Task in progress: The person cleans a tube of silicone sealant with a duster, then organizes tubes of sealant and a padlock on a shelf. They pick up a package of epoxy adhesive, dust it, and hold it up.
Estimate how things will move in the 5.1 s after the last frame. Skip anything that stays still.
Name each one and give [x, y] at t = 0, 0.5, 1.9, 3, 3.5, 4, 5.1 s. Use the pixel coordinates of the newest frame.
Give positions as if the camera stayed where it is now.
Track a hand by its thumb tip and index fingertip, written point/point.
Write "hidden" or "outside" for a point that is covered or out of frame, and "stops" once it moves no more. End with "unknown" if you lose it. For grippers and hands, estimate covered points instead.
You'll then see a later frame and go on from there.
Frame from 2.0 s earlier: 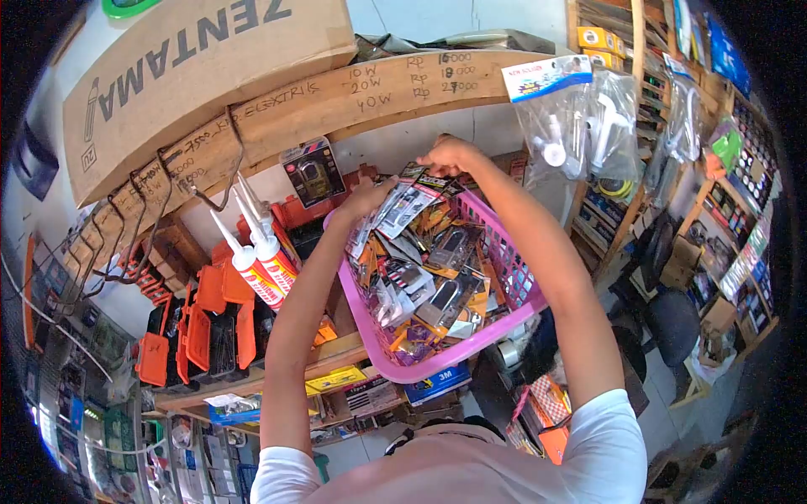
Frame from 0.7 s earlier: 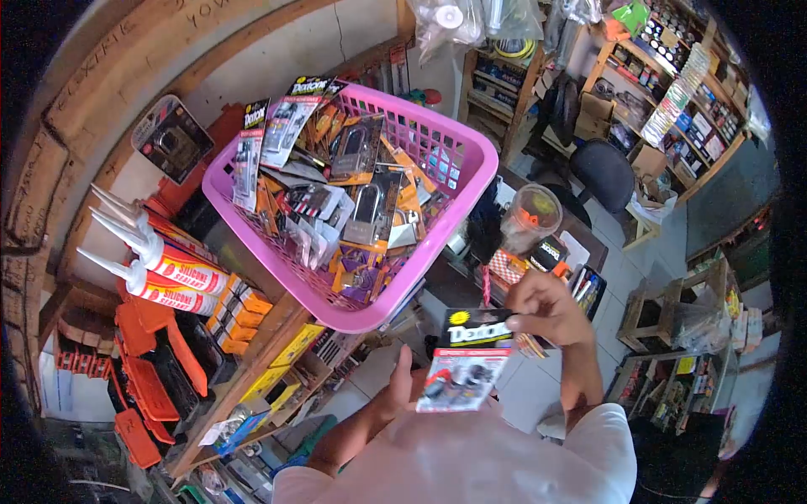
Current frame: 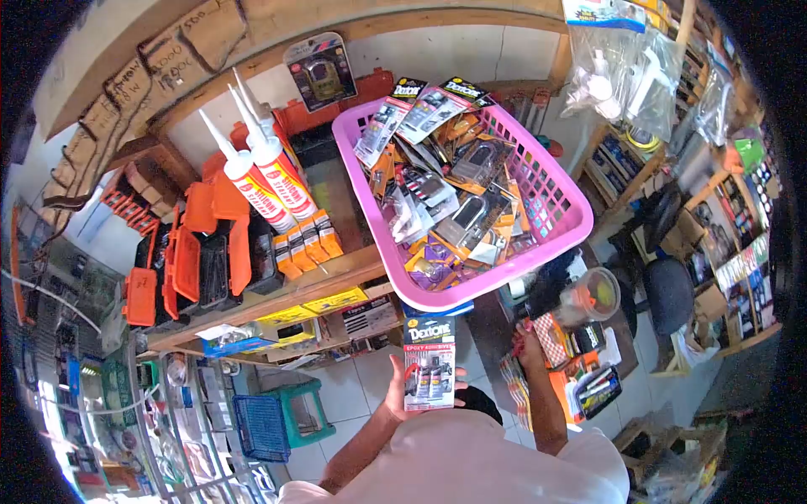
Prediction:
Dextone epoxy adhesive package: [429, 364] [396, 378] [360, 409] [309, 358] [346, 387] [357, 383] [264, 343]
black feather duster with pink handle: [543, 292] [541, 303] [391, 375] [388, 348] [366, 341] [353, 330] [348, 372]
left hand: [387, 357]/[451, 355] [361, 383]/[402, 358] [319, 387]/[358, 376] [274, 358]/[315, 342] [314, 361]/[350, 357] [324, 359]/[362, 349] [250, 372]/[279, 337]
right hand: [519, 324]/[520, 323] [516, 350]/[517, 365] [459, 412]/[474, 411] [446, 390]/[458, 395] [430, 385]/[439, 392] [424, 387]/[433, 398] [415, 410]/[432, 415]

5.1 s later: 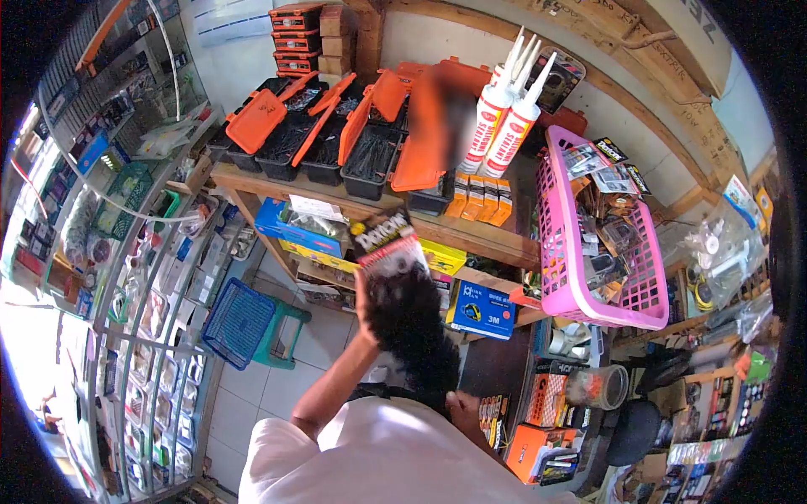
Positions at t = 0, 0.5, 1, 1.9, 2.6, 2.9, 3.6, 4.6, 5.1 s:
Dextone epoxy adhesive package: [390, 252] [372, 257] [401, 306] [380, 312] [387, 337] [371, 282] [329, 245] [369, 238] [400, 244]
black feather duster with pink handle: [410, 328] [423, 312] [422, 272] [430, 302] [419, 292] [410, 285] [401, 317] [388, 318] [390, 299]
left hand: [351, 269]/[408, 256] [338, 255]/[383, 240] [408, 304]/[435, 303] [366, 269]/[408, 290] [376, 289]/[409, 307] [342, 252]/[380, 258] [287, 245]/[333, 214] [342, 263]/[385, 246] [382, 295]/[405, 274]
right hand: [448, 395]/[454, 408] [451, 380]/[452, 398] [450, 359]/[448, 380] [471, 362]/[479, 374] [464, 358]/[467, 370] [453, 365]/[450, 383] [440, 393]/[447, 407] [430, 385]/[429, 404] [430, 380]/[429, 402]

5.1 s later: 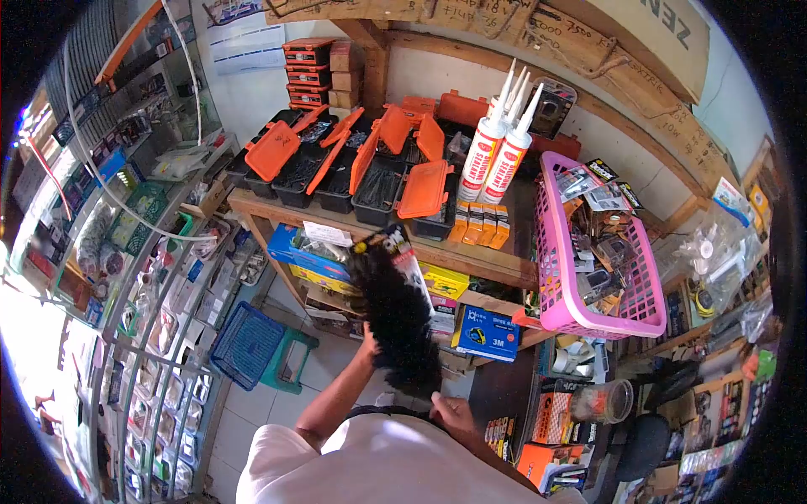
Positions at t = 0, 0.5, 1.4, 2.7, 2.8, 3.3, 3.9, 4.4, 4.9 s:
Dextone epoxy adhesive package: [406, 267] [398, 327] [361, 292] [361, 253] [362, 288] [370, 289] [429, 276] [449, 295] [437, 305]
black feather duster with pink handle: [397, 320] [439, 307] [403, 333] [390, 327] [411, 312] [411, 301] [388, 330] [600, 418] [587, 380]
left hand: [389, 314]/[411, 295] [374, 291]/[418, 302] [338, 281]/[375, 266] [372, 292]/[375, 265] [348, 289]/[379, 276] [355, 289]/[384, 279] [386, 280]/[416, 262] [413, 270]/[442, 257] [405, 273]/[444, 277]
right hand: [435, 396]/[434, 418] [486, 369]/[488, 386] [448, 397]/[451, 415] [443, 392]/[443, 410] [440, 390]/[439, 409] [429, 379]/[431, 403] [440, 394]/[443, 412] [533, 428]/[510, 426] [564, 380]/[555, 381]

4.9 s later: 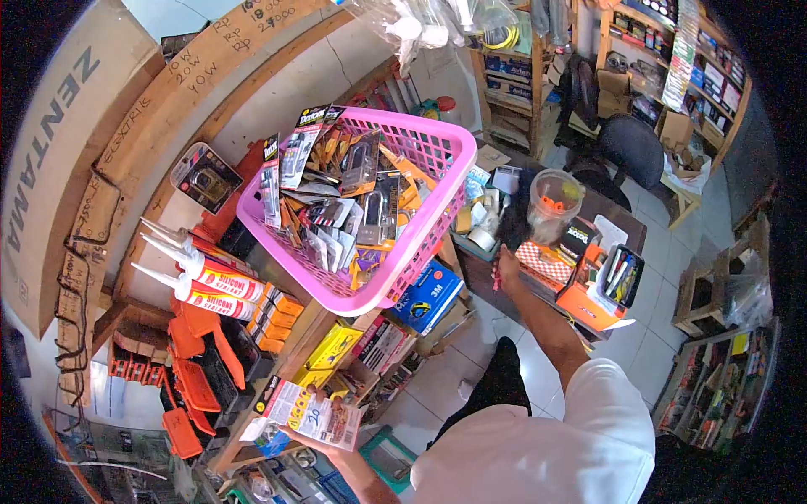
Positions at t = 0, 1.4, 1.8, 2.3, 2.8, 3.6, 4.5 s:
Dextone epoxy adhesive package: [310, 413] [237, 132] [246, 137] [246, 147] [247, 146] [235, 142] [235, 142]
Dextone epoxy adhesive package: [270, 183] [270, 183] [270, 183] [270, 183] [270, 183] [258, 142] [296, 297]
black feather duster with pink handle: [518, 214] [481, 270] stops
left hand: [276, 424]/[297, 386] [224, 142]/[214, 145] [229, 135]/[212, 131] [224, 145]/[216, 139] [226, 138]/[217, 138] [254, 133]/[242, 137] [291, 330]/[268, 298]
right hand: [503, 244]/[498, 255] [246, 133]/[246, 108] [245, 127]/[235, 103] [231, 124]/[227, 115] [251, 123]/[238, 105] [252, 106]/[263, 110] [513, 278]/[519, 265]

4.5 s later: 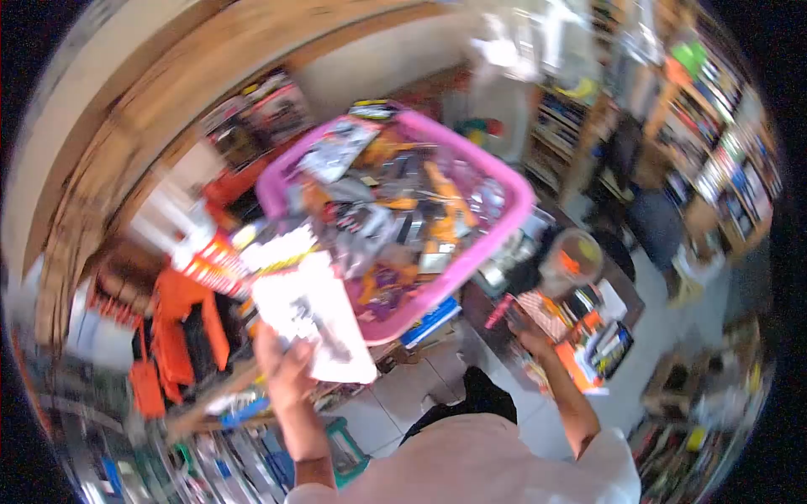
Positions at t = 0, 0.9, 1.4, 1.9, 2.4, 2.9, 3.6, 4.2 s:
Dextone epoxy adhesive package: [306, 302] [319, 359] [334, 396] [381, 375] [375, 428] [361, 430] [300, 433] [244, 433]
black feather duster with pink handle: [526, 277] [514, 294] [509, 326] [366, 411] [365, 385] [342, 382] [314, 388] [302, 390]
left hand: [301, 347]/[279, 299] [310, 391]/[305, 366] [308, 419]/[334, 387] [366, 434]/[370, 411] [334, 421]/[368, 416] [308, 427]/[354, 410] [254, 445]/[289, 421] [218, 461]/[233, 426]
right hand: [512, 323]/[520, 311] [491, 328]/[496, 326] [479, 391]/[480, 393] [432, 414]/[451, 411] [431, 389]/[454, 386] [416, 385]/[438, 384] [384, 379]/[401, 374] [380, 385]/[395, 382]

